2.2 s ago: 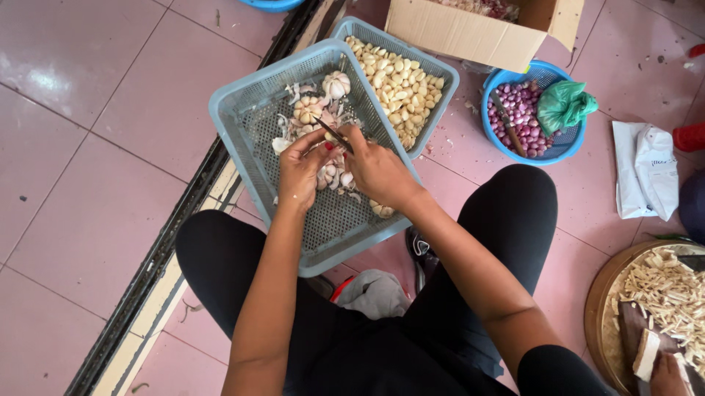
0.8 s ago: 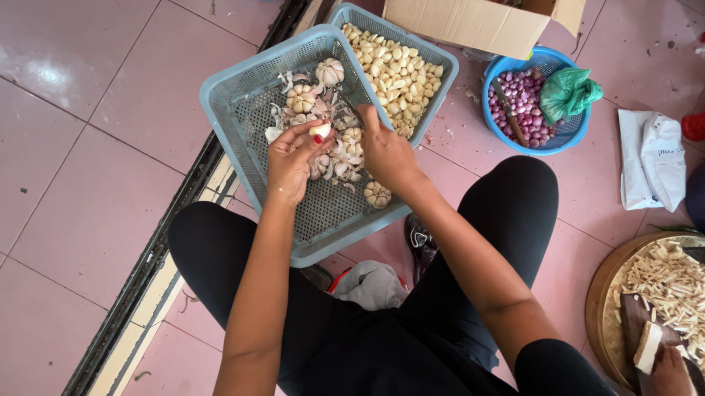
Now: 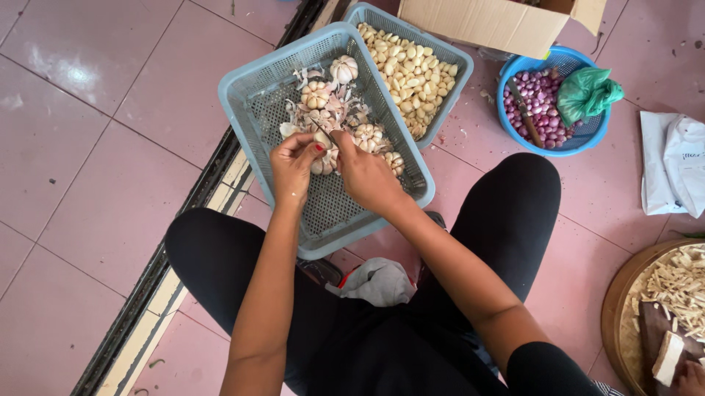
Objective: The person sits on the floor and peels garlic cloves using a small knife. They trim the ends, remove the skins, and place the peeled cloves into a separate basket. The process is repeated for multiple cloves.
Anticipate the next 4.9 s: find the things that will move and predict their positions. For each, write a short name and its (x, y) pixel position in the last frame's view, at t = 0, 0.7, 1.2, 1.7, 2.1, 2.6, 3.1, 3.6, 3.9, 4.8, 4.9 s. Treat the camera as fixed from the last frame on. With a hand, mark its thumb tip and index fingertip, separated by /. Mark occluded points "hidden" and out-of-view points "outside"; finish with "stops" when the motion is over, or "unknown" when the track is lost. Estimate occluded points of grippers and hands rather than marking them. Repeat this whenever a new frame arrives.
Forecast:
small knife with wooden handle: (333, 140) (337, 124) (340, 114) (346, 117) (337, 114) (349, 107) (369, 91) (356, 113) (362, 114) (437, 66) (430, 68)
pale garlic clove: (322, 140) (314, 125) (332, 121) (319, 120) (327, 120) (338, 123) (330, 126) (331, 127) (330, 127) hidden hidden
left hand: (321, 141)/(320, 137) (309, 119)/(315, 117) (330, 125)/(326, 114) (318, 128)/(310, 113) (325, 129)/(318, 119) (332, 129)/(330, 116) (329, 132)/(324, 113) (331, 139)/(321, 117) (328, 138)/(318, 118) (357, 156)/(360, 130) (358, 164)/(369, 139)
right hand: (341, 158)/(338, 134) (337, 142)/(328, 119) (356, 132)/(345, 109) (351, 136)/(346, 109) (346, 129)/(343, 110) (353, 121)/(351, 99) (373, 105)/(374, 89) (349, 125)/(359, 101) (353, 129)/(365, 93) (420, 69)/(451, 42) (416, 72)/(444, 50)

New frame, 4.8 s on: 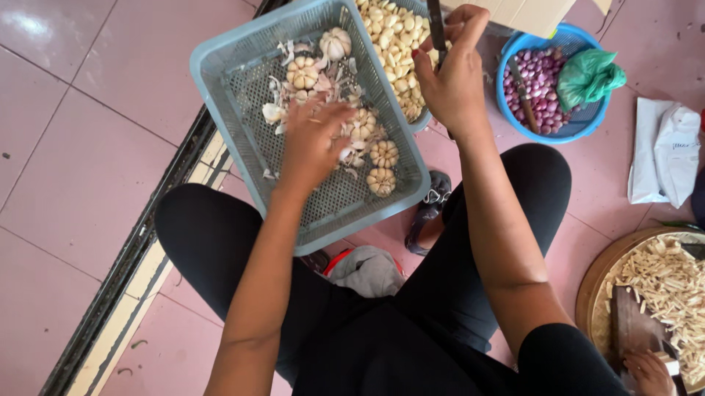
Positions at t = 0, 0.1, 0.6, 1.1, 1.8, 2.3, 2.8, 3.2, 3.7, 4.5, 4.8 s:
small knife with wooden handle: (439, 46) (432, 47) (409, 64) (384, 82) (364, 103) (370, 101) (369, 106) (365, 98) (355, 105) (335, 107) (333, 97)
pinkish-white garlic clove: hidden hidden hidden (329, 135) (339, 108) (347, 114) (340, 114) (335, 108) (328, 106) stops
left hand: (348, 142)/(353, 114) (349, 150)/(361, 123) (341, 145)/(343, 137) (336, 145)/(334, 130) (339, 117)/(327, 98) (344, 124)/(342, 109) (335, 120)/(332, 107) (326, 113)/(327, 99) (321, 109)/(318, 94) (315, 112)/(321, 99) (323, 110)/(323, 91)
right hand: (421, 48)/(457, 19) (416, 51)/(449, 28) (395, 73)/(424, 43) (384, 93)/(395, 75) (350, 114)/(360, 110) (358, 107)/(368, 115) (354, 107)/(356, 122) (353, 103)/(353, 118) (350, 116)/(352, 103) (339, 124)/(339, 99) (343, 126)/(337, 103)

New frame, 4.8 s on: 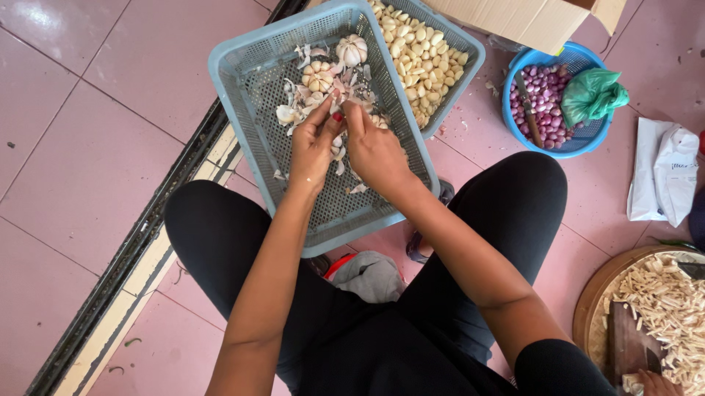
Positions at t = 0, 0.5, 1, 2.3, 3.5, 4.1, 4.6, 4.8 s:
small knife with wooden handle: (346, 101) (358, 91) (386, 75) (369, 118) (376, 110) (360, 115) (355, 115) (353, 114)
pinkish-white garlic clove: (336, 108) (339, 107) (334, 110) (347, 130) (351, 113) (339, 111) (343, 118) (344, 118)
left hand: (334, 114)/(335, 95) (338, 113)/(343, 94) (326, 113)/(338, 99) (348, 131)/(347, 121) (345, 120)/(344, 102) (335, 114)/(332, 105) (338, 122)/(336, 113) (339, 120)/(338, 111)
right hand: (353, 131)/(350, 108) (361, 111)/(365, 90) (386, 96)/(390, 79) (354, 143)/(358, 129) (360, 126)/(358, 102) (360, 127)/(358, 102) (354, 129)/(360, 108) (354, 128)/(359, 111)

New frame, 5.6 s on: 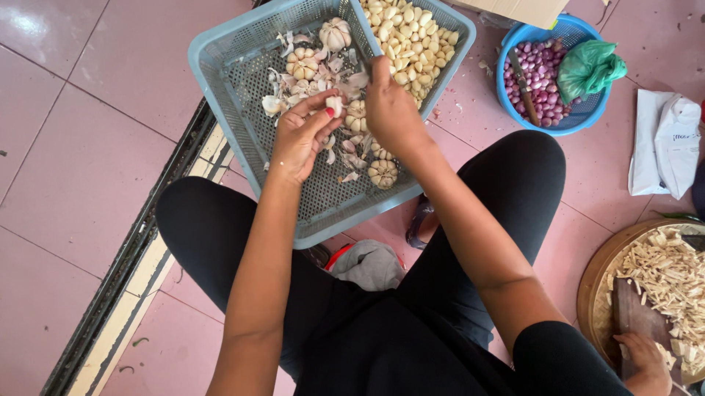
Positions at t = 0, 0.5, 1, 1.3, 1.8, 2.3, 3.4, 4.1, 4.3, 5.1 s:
small knife with wooden handle: (371, 63) (341, 109) (342, 105) (335, 101) (351, 97) (366, 96) (346, 84) (333, 97) (345, 97) (361, 91)
pinkish-white garlic clove: (334, 106) (324, 99) (326, 100) (324, 101) (324, 99) (334, 101) (325, 95) (324, 98) (319, 97) (328, 100)
left hand: (332, 111)/(334, 94) (323, 106)/(314, 87) (322, 106)/(321, 90) (319, 108)/(318, 93) (323, 106)/(324, 85) (337, 112)/(331, 90) (324, 102)/(326, 83) (325, 107)/(321, 91) (319, 105)/(317, 88) (327, 109)/(323, 88)
right hand: (370, 88)/(375, 73) (344, 117)/(345, 94) (342, 117)/(343, 91) (340, 117)/(342, 97) (345, 107)/(353, 93) (346, 101)/(348, 99) (351, 106)/(350, 82) (342, 115)/(338, 89) (342, 106)/(340, 80) (350, 98)/(353, 81)

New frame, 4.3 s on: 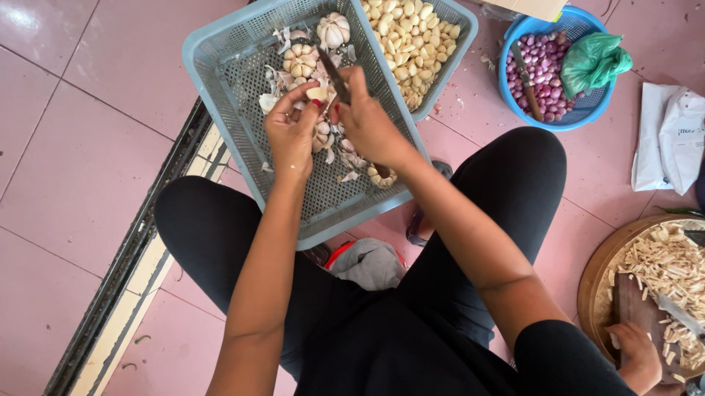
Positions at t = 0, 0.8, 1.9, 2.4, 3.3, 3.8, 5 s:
small knife with wooden handle: (344, 95) (361, 88) (347, 95) (338, 94) (343, 101) (349, 98) (337, 96)
pinkish-white garlic clove: (317, 95) (327, 97) (326, 99) (328, 99) (332, 102) (325, 96) (332, 101)
left hand: (317, 102)/(316, 85) (326, 107)/(322, 86) (324, 107)/(321, 88) (323, 107)/(319, 92) (324, 108)/(321, 92) (318, 103)/(316, 83) (325, 108)/(325, 100)

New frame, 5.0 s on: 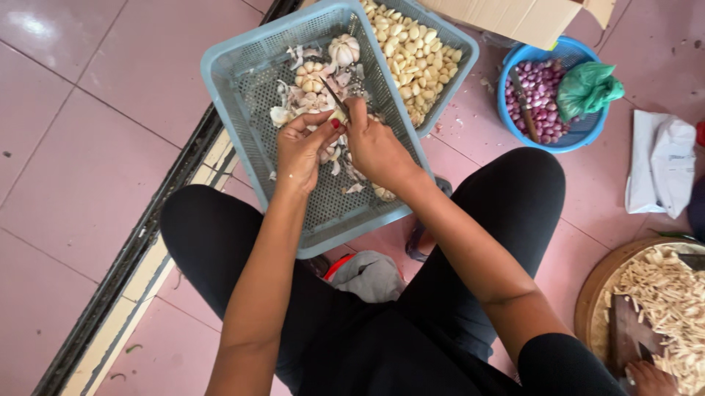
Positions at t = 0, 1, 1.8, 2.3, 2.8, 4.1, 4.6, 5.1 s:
small knife with wooden handle: (345, 111) (348, 116) (359, 101) (354, 111) (344, 115) (359, 99) (349, 109) (335, 108)
left hand: (332, 123)/(332, 115) (337, 129)/(334, 112) (331, 123)/(334, 108) (330, 120)/(332, 103) (327, 119)/(328, 105) (321, 116)/(329, 105) (325, 115)/(329, 101) (318, 110)/(327, 101)
right hand: (351, 128)/(352, 104) (348, 131)/(356, 113) (359, 111)/(362, 96) (354, 123)/(357, 106) (349, 134)/(345, 101) (367, 119)/(362, 93) (348, 127)/(351, 105) (354, 135)/(341, 108)

